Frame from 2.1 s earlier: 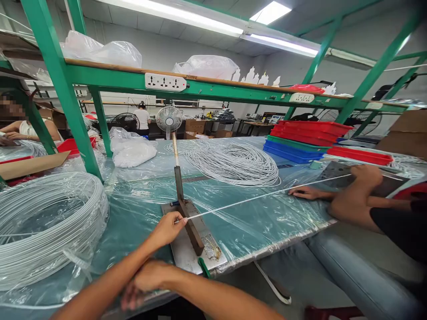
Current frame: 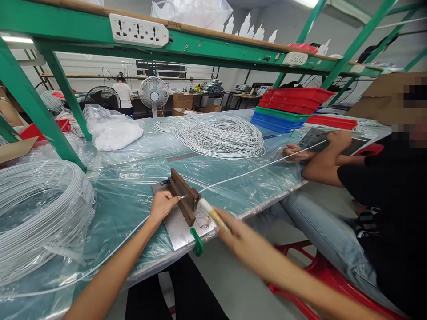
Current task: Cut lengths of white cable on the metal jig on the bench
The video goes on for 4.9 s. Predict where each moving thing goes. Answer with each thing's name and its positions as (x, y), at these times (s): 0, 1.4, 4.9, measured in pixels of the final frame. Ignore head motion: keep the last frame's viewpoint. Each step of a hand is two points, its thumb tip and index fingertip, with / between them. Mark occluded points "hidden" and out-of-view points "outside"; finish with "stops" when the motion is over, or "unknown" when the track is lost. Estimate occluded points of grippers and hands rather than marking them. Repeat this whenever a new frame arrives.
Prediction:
cutter lever with brass handle: (212, 213) (161, 132) (161, 132)
white cable strand: (180, 198) (132, 181) (177, 200)
left hand: (180, 197)/(168, 203) (112, 162)/(112, 169) (176, 204)/(176, 209)
right hand: (211, 231)/(205, 214) (151, 223)/(137, 219) unknown

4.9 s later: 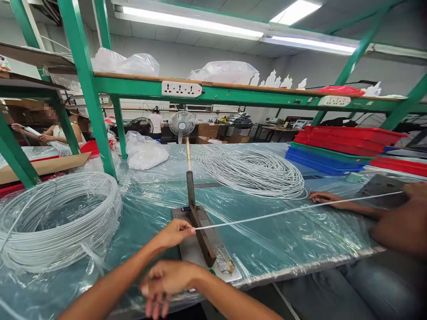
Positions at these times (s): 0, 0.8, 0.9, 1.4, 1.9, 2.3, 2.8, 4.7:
cutter lever with brass handle: (189, 161) (194, 159) (199, 161) (237, 240) (239, 252) (239, 237) (194, 158) (190, 161)
white cable strand: (198, 228) (201, 226) (200, 228) (198, 229) (198, 229) (188, 218) (180, 243) (200, 227)
left hand: (197, 232)/(197, 238) (202, 225)/(188, 231) (200, 226)/(188, 231) (197, 228)/(188, 231) (199, 227)/(187, 232) (192, 218)/(186, 227) (191, 241)/(179, 245) (124, 246)/(103, 258)

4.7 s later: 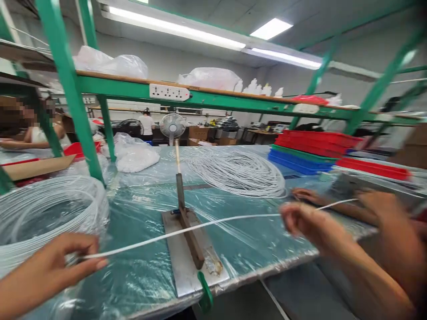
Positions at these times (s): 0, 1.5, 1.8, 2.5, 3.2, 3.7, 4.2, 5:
cutter lever with brass handle: (178, 163) (178, 163) (178, 163) (177, 161) (212, 193) (227, 253) (224, 276) (180, 159)
white cable strand: (187, 230) (143, 249) (189, 246) (185, 240) (191, 233) (189, 233) (183, 234) (188, 250)
left hand: (106, 257)/(83, 272) (126, 253)/(131, 234) (186, 245)/(182, 256) (182, 241)/(185, 248) (188, 232)/(179, 239) (188, 232)/(178, 239) (190, 229)/(179, 239) (192, 250)/(192, 266)
right hand: (289, 205)/(275, 210) (115, 249)/(105, 268) (104, 294)/(108, 318) (178, 146)/(175, 152) (216, 175)/(216, 187) (226, 274)/(215, 258) (222, 296)/(220, 263) (175, 150)/(174, 155)

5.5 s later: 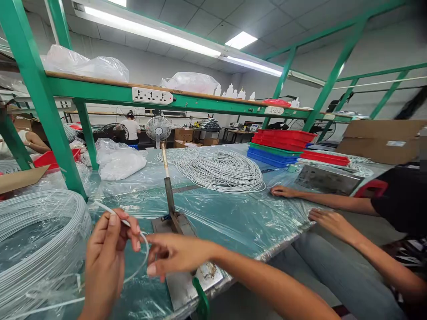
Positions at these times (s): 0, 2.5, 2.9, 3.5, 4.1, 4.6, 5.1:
cutter lever with brass handle: (166, 166) (166, 166) (166, 166) (165, 166) (188, 176) (216, 245) (218, 258)
white cable strand: (130, 226) (132, 267) (178, 242) (179, 244) (185, 239) (181, 241) (182, 239)
left hand: (124, 213)/(130, 218) (99, 288)/(102, 280) (178, 246)/(179, 252) (176, 245)/(179, 251) (183, 237)/(171, 246) stops
right hand: (150, 266)/(135, 255) (99, 278)/(71, 314) outside (162, 151)/(161, 156) (197, 152)/(191, 165) (220, 254)/(210, 226) (213, 281)/(207, 267)

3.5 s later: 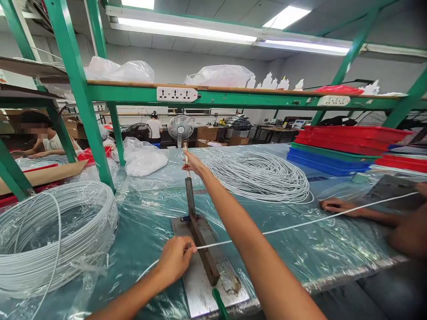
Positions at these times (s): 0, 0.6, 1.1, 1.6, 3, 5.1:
cutter lever with brass handle: (187, 165) (213, 177) (244, 259) (244, 274) (187, 167) (187, 167)
white cable strand: (199, 248) (205, 244) (201, 245) (202, 244) (141, 230) (138, 316)
left hand: (195, 248)/(198, 256) (204, 242)/(190, 248) (201, 243)/(191, 249) (201, 243)/(190, 249) (142, 193)/(137, 200) unknown
right hand: (184, 149)/(183, 154) (224, 152)/(215, 166) (249, 273)/(236, 237) (237, 299)/(230, 281) outside/(137, 298) (121, 318)/(101, 314)

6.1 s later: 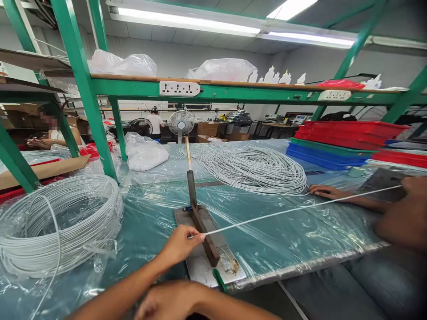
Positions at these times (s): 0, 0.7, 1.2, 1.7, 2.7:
cutter lever with brass handle: (189, 160) (190, 158) (225, 180) (244, 244) (247, 258)
white cable strand: (207, 234) (203, 230) (202, 230) (202, 229) (203, 225)
left hand: (205, 236)/(204, 244) (201, 228)/(196, 239) (200, 228)/(190, 235) (200, 227)/(190, 234) (205, 225)/(193, 237)
right hand: outside (188, 137)/(185, 146) (239, 148)/(229, 169) (251, 260)/(243, 230) (251, 276)/(240, 248)

